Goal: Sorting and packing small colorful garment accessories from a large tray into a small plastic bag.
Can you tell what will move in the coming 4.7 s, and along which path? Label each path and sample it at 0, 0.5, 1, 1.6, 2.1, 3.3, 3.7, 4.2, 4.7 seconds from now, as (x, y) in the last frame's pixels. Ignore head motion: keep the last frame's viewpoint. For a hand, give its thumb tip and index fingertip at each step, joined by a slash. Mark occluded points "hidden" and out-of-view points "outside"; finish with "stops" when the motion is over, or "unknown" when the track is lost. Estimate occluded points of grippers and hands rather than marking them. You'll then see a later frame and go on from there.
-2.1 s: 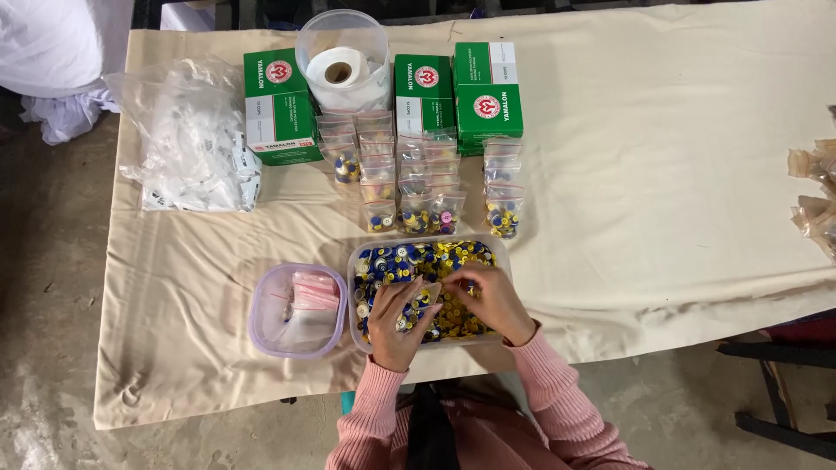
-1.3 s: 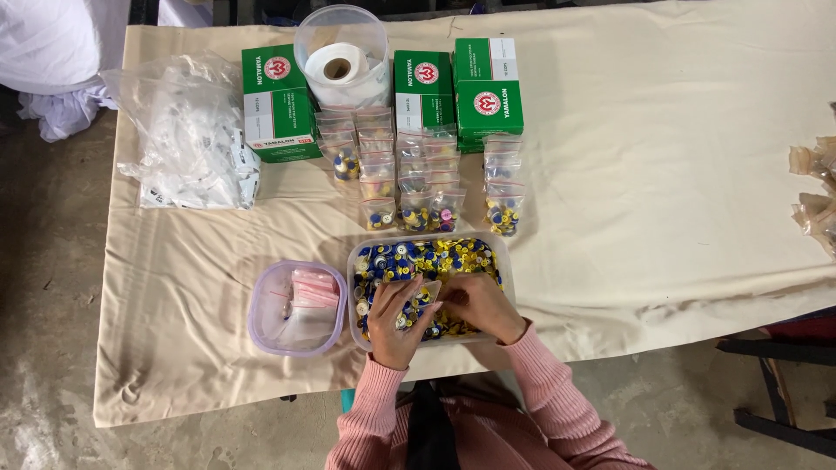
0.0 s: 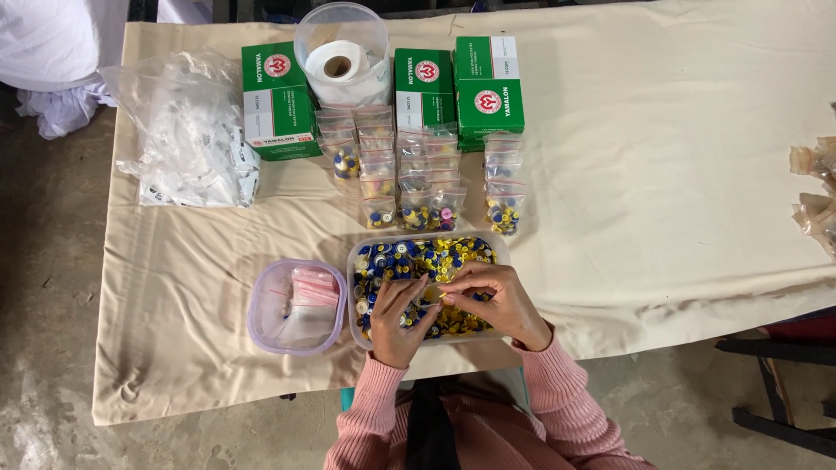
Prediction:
right hand: (445, 298)/(437, 286) (435, 292)/(435, 283) (432, 294)/(432, 286) (444, 310)/(448, 309) (441, 318)/(434, 310) (437, 295)/(438, 289) (441, 290)/(439, 286) (440, 295)/(438, 291) (435, 295)/(434, 289)

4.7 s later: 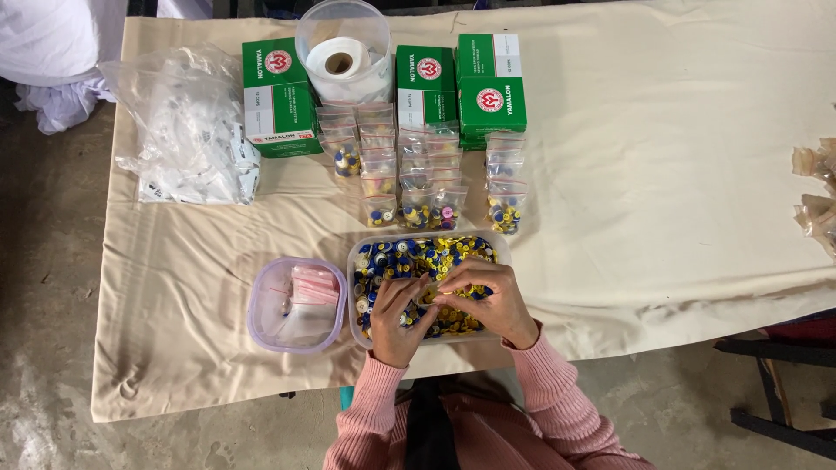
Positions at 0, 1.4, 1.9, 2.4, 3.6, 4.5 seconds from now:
right hand: (435, 294)/(435, 289) (431, 316)/(436, 311) (460, 291)/(456, 284) (444, 295)/(436, 285) (444, 287)/(434, 279) (434, 322)/(438, 316)

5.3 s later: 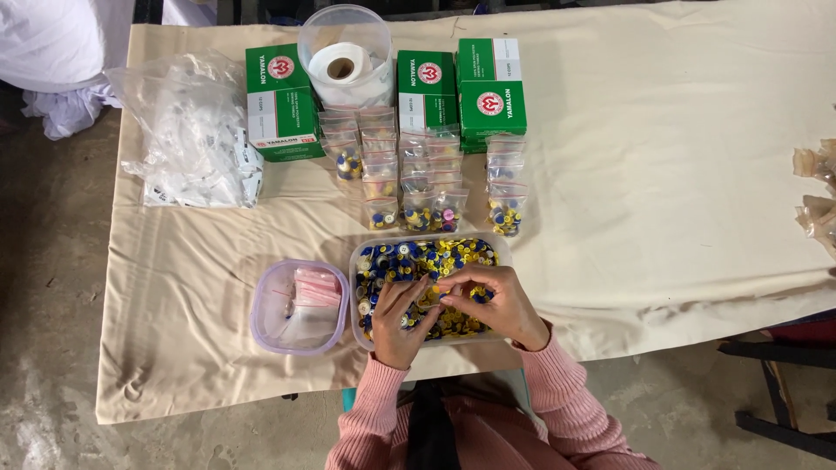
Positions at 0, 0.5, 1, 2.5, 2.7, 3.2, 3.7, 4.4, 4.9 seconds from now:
right hand: (443, 298)/(437, 283) (440, 292)/(438, 282) (434, 294)/(433, 278) (441, 315)/(443, 312) (453, 290)/(452, 288) (438, 290)/(434, 283) (459, 303)/(458, 299) (444, 321)/(449, 316) (455, 289)/(452, 287)

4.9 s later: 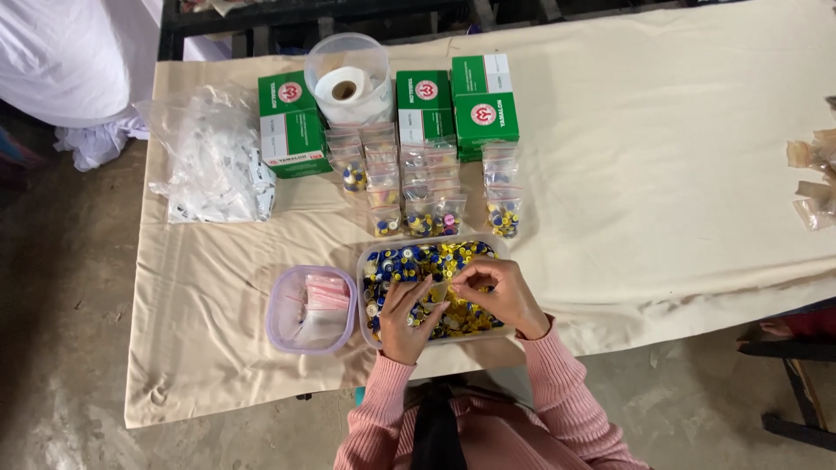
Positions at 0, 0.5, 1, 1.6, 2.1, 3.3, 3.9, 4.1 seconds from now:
left hand: (444, 299)/(431, 277) (442, 299)/(433, 279) (441, 298)/(433, 279) (446, 301)/(430, 277) (444, 303)/(430, 278) (445, 302)/(431, 288) stops
right hand: (455, 284)/(452, 283) (445, 282)/(443, 277) (440, 284)/(438, 277) (445, 296)/(450, 305) (441, 286)/(446, 293) (449, 292)/(445, 284) (433, 295)/(439, 295) (432, 297)/(440, 300)

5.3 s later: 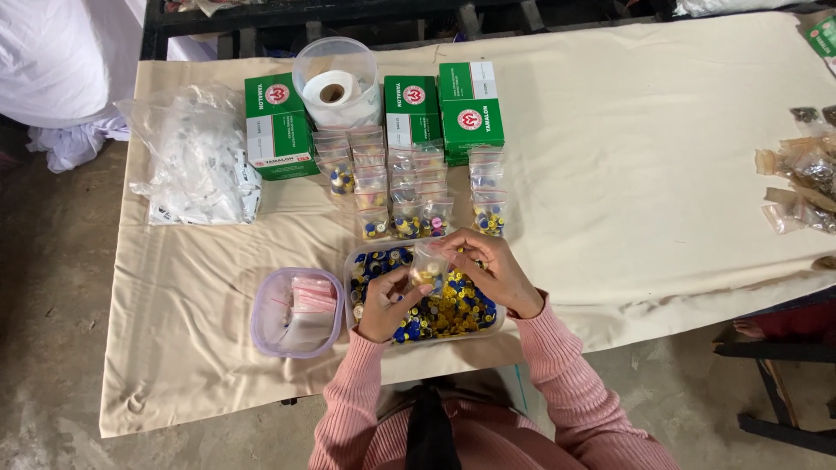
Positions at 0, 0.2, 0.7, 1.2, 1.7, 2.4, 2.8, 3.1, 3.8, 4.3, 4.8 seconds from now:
small zip bag of buttons: (428, 268) (422, 264) (412, 274) (407, 275) (411, 276) (406, 282) (407, 276) (408, 276) (407, 281) (408, 277) (424, 259)
left hand: (422, 285)/(427, 269) (438, 279)/(411, 248) (427, 278)/(408, 250) (421, 279)/(396, 250) (426, 283)/(403, 252) (425, 281)/(410, 259) (423, 279)/(405, 255) (425, 280)/(407, 255) (424, 281)/(409, 257) (430, 289)/(399, 243) (429, 280)/(432, 261)
right hand: (448, 251)/(440, 256) (436, 265)/(432, 266) (429, 281)/(419, 270) (438, 288)/(441, 281) (440, 271)/(440, 275) (410, 272)/(414, 268) (429, 289)/(433, 284) (429, 286)/(434, 290) (415, 275)/(416, 274) (419, 271)/(416, 275) (428, 247)/(423, 250)

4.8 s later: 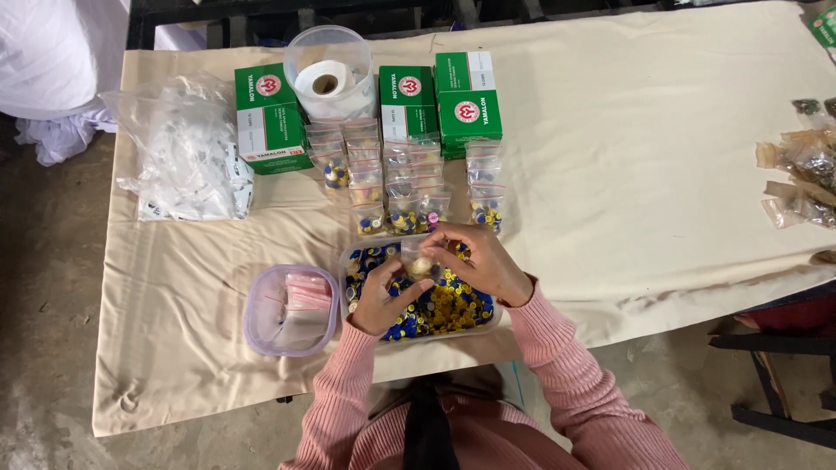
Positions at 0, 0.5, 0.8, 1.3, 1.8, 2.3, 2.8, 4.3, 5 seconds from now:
small zip bag of buttons: (419, 258) (344, 212) (325, 181) (334, 175) stops
empty small clear zip bag: hidden hidden hidden hidden hidden hidden (293, 306) (403, 294) (400, 310)
left hand: (425, 277)/(428, 258) (336, 206)/(336, 198) (327, 179)/(324, 181) (329, 174)/(324, 163) (298, 230)/(287, 227) (282, 302)/(279, 304) (279, 308)/(280, 306) (415, 325)/(408, 327) (431, 324)/(426, 331)
right hand: (424, 244)/(419, 247) (450, 242)/(449, 237) (449, 259)/(449, 255) (440, 280)/(439, 280) (441, 282)/(440, 281) (442, 285)/(440, 282) (439, 292)/(436, 290) (417, 329)/(421, 310) (435, 311)/(424, 303)

